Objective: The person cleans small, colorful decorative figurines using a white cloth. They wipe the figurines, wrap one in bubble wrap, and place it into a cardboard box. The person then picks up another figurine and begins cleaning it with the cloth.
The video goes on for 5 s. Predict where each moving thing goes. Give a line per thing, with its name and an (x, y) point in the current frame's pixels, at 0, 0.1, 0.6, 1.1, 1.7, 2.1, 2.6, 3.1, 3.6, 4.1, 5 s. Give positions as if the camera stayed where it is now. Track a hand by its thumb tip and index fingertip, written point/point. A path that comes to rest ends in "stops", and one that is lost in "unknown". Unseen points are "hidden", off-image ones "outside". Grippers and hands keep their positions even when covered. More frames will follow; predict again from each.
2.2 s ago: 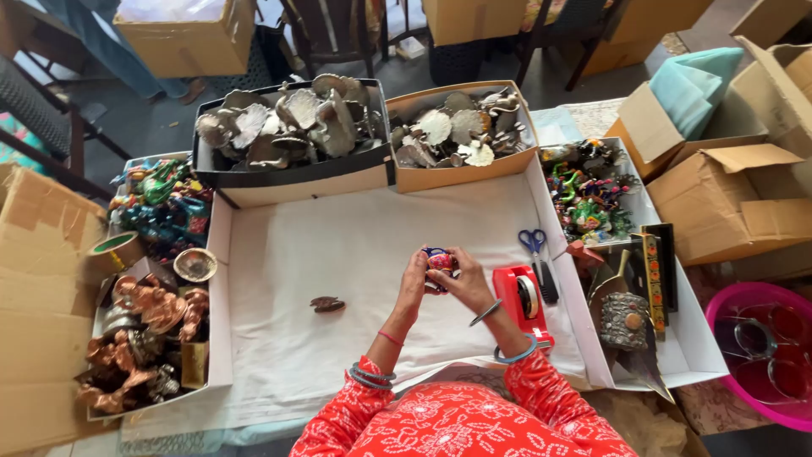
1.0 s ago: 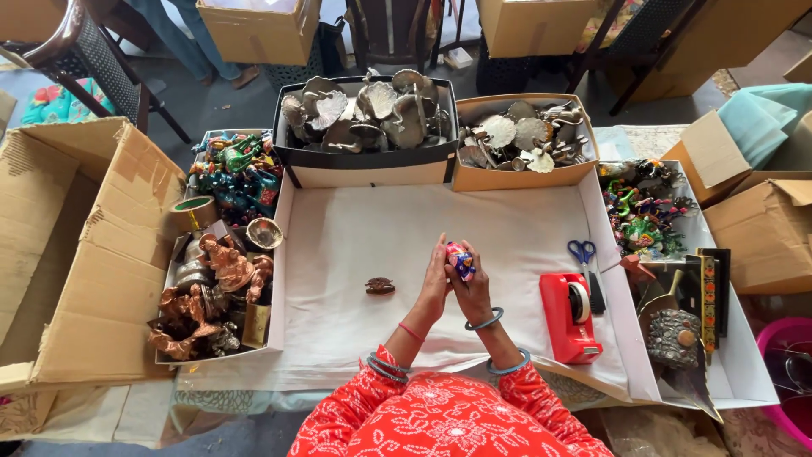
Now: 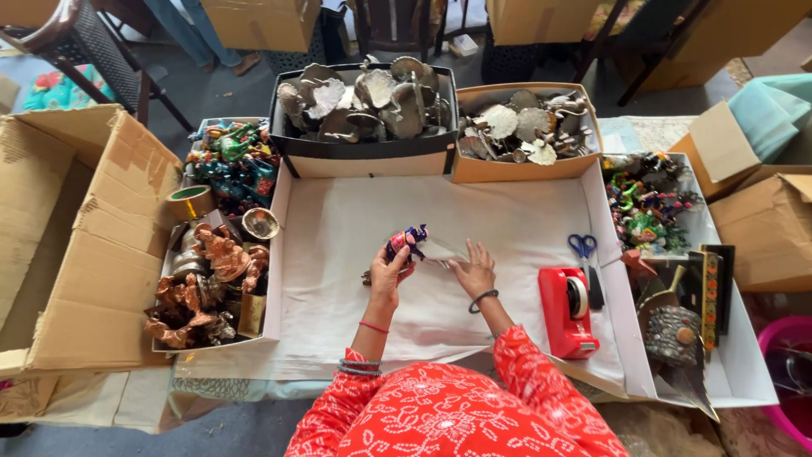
blue and pink elephant figurine: (405, 242) (404, 246) (411, 244) (431, 266) (454, 252) (436, 245) (451, 247) (461, 248) (462, 257) (463, 266) (451, 259)
small white cleaning cloth: (447, 264) (438, 261) (456, 243) (448, 226) (479, 233) (459, 250) (452, 229) (476, 259) (442, 255) (456, 228) (461, 275)
left hand: (406, 248)/(400, 239) (407, 254)/(397, 243) (420, 254)/(411, 239) (442, 263)/(434, 249) (459, 267)/(451, 249) (437, 254)/(438, 243) (447, 256)/(451, 242) (461, 262)/(455, 238) (458, 265)/(450, 250) (469, 280)/(458, 260) (460, 271)/(452, 246)
right hand: (450, 260)/(469, 238) (436, 259)/(453, 231) (465, 256)/(461, 250) (436, 246)/(431, 240) (489, 223)/(480, 225) (450, 270)/(451, 252) (473, 242)/(463, 235) (479, 253)/(475, 250) (450, 263)/(443, 249) (482, 224)/(482, 221) (464, 245)/(456, 244)

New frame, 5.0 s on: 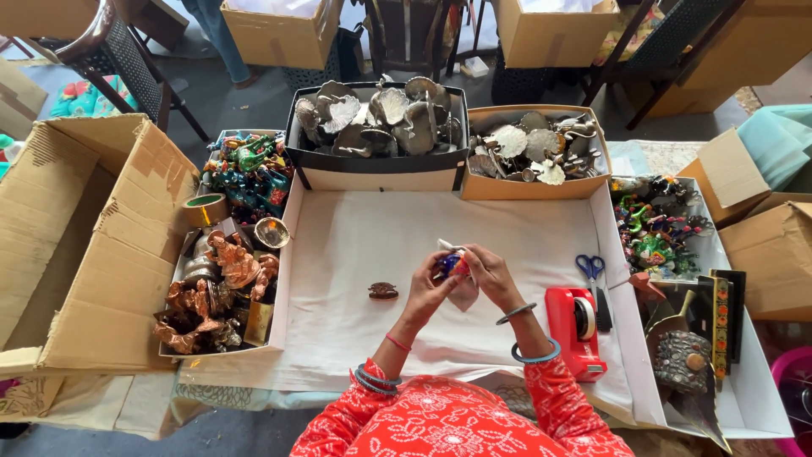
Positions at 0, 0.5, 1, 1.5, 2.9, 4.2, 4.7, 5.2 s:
blue and pink elephant figurine: (453, 265) (443, 273) (443, 280) (434, 271) (459, 254) (440, 238) (441, 237) (456, 245)
small white cleaning cloth: (462, 282) (459, 272) (444, 253) (445, 242) (492, 254) (497, 231) (475, 262) (470, 268)
left hand: (461, 277)/(453, 253) (437, 249)/(451, 246) (428, 248)/(456, 278) (412, 242)/(444, 239) (456, 260)/(455, 242) (432, 240)/(435, 231) (428, 239)/(436, 230) (439, 244)/(452, 235)
right hand: (466, 252)/(458, 251) (462, 279)/(461, 270) (458, 245)/(451, 261) (453, 263)/(453, 245) (471, 248)/(475, 251) (506, 247)/(500, 248) (480, 271)/(474, 260) (468, 267)/(464, 254)

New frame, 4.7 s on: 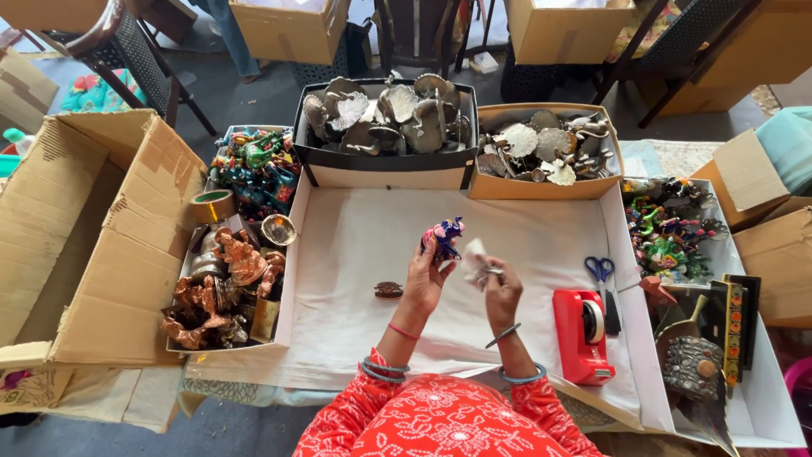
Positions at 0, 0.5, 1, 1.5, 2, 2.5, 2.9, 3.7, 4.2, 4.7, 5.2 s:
blue and pink elephant figurine: (443, 239) (457, 246) (451, 244) (456, 263) (458, 278) (438, 255) (448, 273) (465, 287) (474, 298) stops
small white cleaning cloth: (477, 263) (472, 269) (465, 267) (480, 244) (457, 251) (454, 267) (451, 254) (472, 296) (488, 303) (487, 310) (482, 306)
small brown metal figurine: (388, 289) (388, 289) (388, 289) (388, 289) (388, 289) (388, 289) (388, 289) (388, 289) (385, 286) (192, 281) (210, 294)
left hand: (429, 241)/(437, 231) (440, 246)/(454, 236) (447, 251)/(437, 231) (440, 252)/(453, 239) (450, 259)/(469, 261) (414, 246)/(434, 235) (435, 260)/(456, 254) (458, 280)/(454, 269) (382, 284)/(381, 286) (204, 279)/(206, 282) (219, 292)/(209, 286)
right hand: (482, 272)/(476, 260) (470, 268)/(465, 255) (459, 268)/(462, 254) (505, 259)/(495, 242) (464, 250)/(458, 248) (457, 289)/(449, 280) (457, 267)/(455, 252) (458, 289)/(458, 280) (470, 298)/(475, 287) (469, 299)/(474, 291) (463, 298)/(470, 290)

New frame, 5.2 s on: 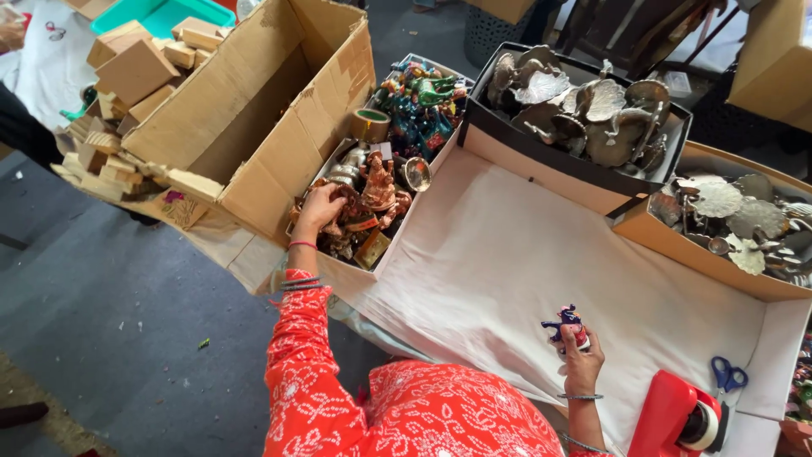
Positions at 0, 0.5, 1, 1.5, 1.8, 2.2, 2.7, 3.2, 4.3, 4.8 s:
blue and pink elephant figurine: (568, 330) (563, 323) (570, 290) (572, 280) (579, 285) (590, 292) (589, 287) (584, 290) (568, 280) (546, 268)
small white cleaning cloth: (579, 344) (574, 338) (586, 306) (615, 300) (594, 275) (637, 285) (616, 300) (609, 292) (603, 288) (580, 282)
left hand: (347, 197)/(341, 187) (347, 186)/(329, 179) (561, 267)/(560, 290) (562, 276)/(570, 274) (570, 292)/(572, 279) (582, 294)/(588, 278) (595, 305)/(590, 279) (578, 287)/(589, 275) (563, 262)/(573, 263) (540, 238)/(556, 255)
right hand: (565, 326)/(572, 322) (561, 321)/(567, 314) (560, 297)/(587, 277) (608, 313)/(615, 301) (581, 294)/(582, 277) (613, 304)/(616, 284) (600, 311)/(622, 304) (619, 300)/(611, 293) (621, 298)/(619, 282) (566, 299)/(571, 286)

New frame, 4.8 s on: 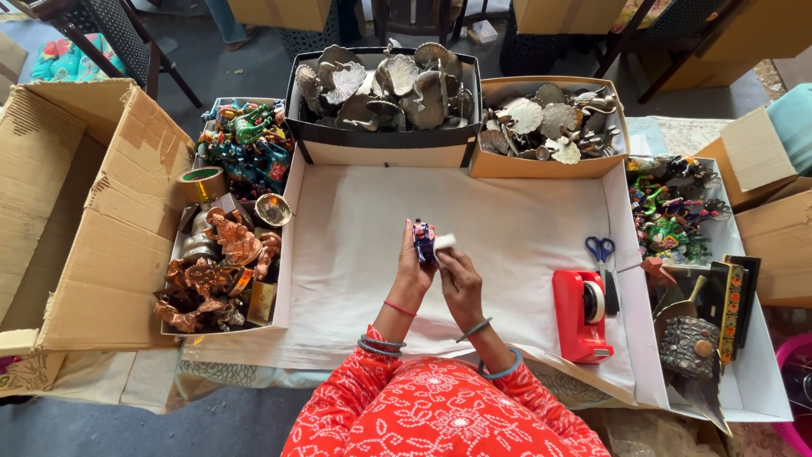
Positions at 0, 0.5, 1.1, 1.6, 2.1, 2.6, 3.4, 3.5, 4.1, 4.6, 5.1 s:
blue and pink elephant figurine: (424, 242) (422, 246) (449, 248) (455, 243) (445, 229) (442, 245) (441, 260) (441, 257) (433, 259) stops
small white cleaning cloth: (444, 244) (442, 250) (451, 232) (455, 225) (461, 226) (455, 278) (528, 298) (518, 295) stops
clear bubble wrap sheet: hidden hidden hidden hidden hidden outside outside outside outside outside (652, 448)
left hand: (405, 220)/(426, 226) (405, 225)/(427, 228) (415, 236)/(445, 241) (436, 240)/(453, 239) (435, 238)/(447, 232) (442, 252)/(437, 241) (436, 267)/(423, 245) (424, 268)/(411, 246) (434, 328)/(428, 301) (469, 321)/(466, 307) (581, 420)/(616, 413)
right hand: (444, 262)/(441, 250) (443, 275)/(434, 263) (450, 243)/(456, 234) (472, 223)/(461, 225) (460, 238)/(459, 226) (457, 266)/(456, 272) (517, 321)/(529, 305) (542, 340)/(551, 326) (647, 442)/(657, 444) outside (598, 426)/(604, 419)

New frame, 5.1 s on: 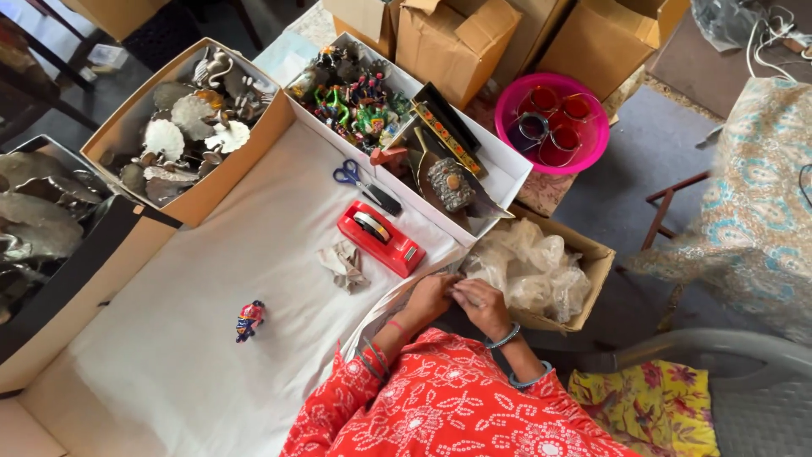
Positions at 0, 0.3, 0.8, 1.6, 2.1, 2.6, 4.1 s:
clear bubble wrap sheet: (495, 269) (470, 291) (417, 296) (280, 332) (261, 373) (264, 368) (216, 371)
left hand: (454, 296)/(465, 268) (437, 292)/(445, 282) (355, 306)/(358, 297) (190, 366)/(195, 355) (189, 408)/(190, 403) (274, 359)/(248, 345) (232, 420)/(230, 409)
right hand: (461, 291)/(460, 283) (485, 290)/(480, 261) (487, 266)/(485, 250) (358, 319)/(346, 288) (317, 332)/(308, 291) (298, 300)/(296, 300) (249, 305)/(239, 292)

